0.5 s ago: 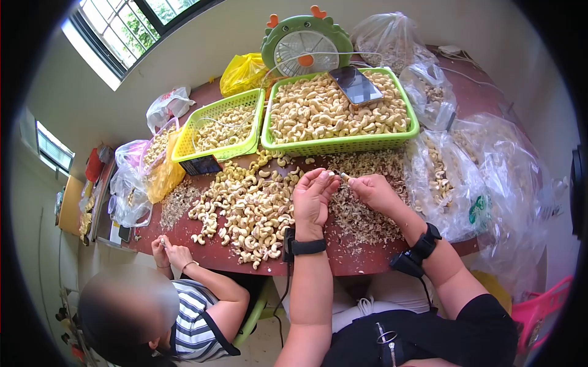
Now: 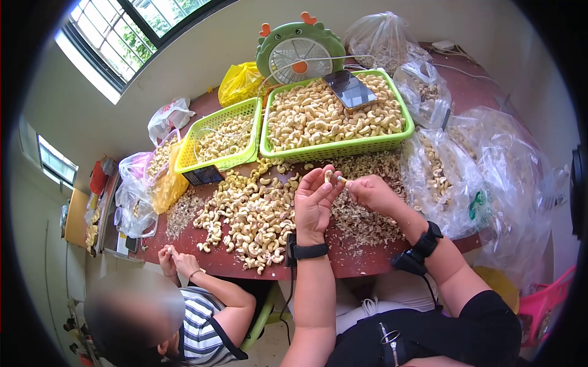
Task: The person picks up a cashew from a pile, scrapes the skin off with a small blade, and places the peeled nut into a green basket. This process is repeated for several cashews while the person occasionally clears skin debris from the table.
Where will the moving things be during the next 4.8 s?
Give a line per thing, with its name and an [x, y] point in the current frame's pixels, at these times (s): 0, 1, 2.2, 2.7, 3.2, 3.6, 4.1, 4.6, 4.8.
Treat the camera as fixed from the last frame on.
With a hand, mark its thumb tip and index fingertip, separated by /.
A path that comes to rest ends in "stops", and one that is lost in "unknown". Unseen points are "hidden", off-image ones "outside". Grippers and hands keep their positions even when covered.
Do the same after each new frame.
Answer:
small peeling knife: [344, 181] [344, 181] [344, 180] [343, 182] [342, 183] [344, 179] [346, 176] [354, 163] [355, 161]
left hand: [328, 184]/[322, 171] [336, 182]/[326, 168] [327, 179]/[322, 172] [327, 178]/[324, 169] [327, 178]/[324, 169] [327, 179]/[323, 167] [323, 179]/[321, 169] [269, 175]/[256, 170] [216, 156]/[186, 158]
right hand: [347, 183]/[356, 203] [347, 185]/[357, 200] [348, 184]/[356, 199] [346, 186]/[355, 201] [346, 186]/[354, 201] [348, 184]/[354, 198] [351, 181]/[357, 195] [359, 170]/[366, 183] [359, 167]/[366, 180]

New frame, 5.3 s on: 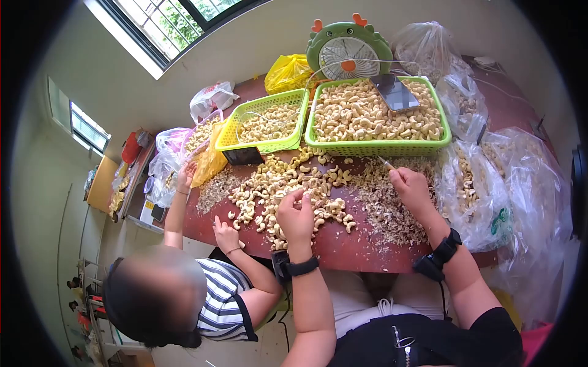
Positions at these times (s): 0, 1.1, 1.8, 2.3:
left hand: [307, 198]/[303, 193] [352, 201]/[344, 188] [316, 202]/[313, 196] [334, 212]/[332, 206]
right hand: [393, 172]/[399, 183] [386, 180]/[392, 192] stops

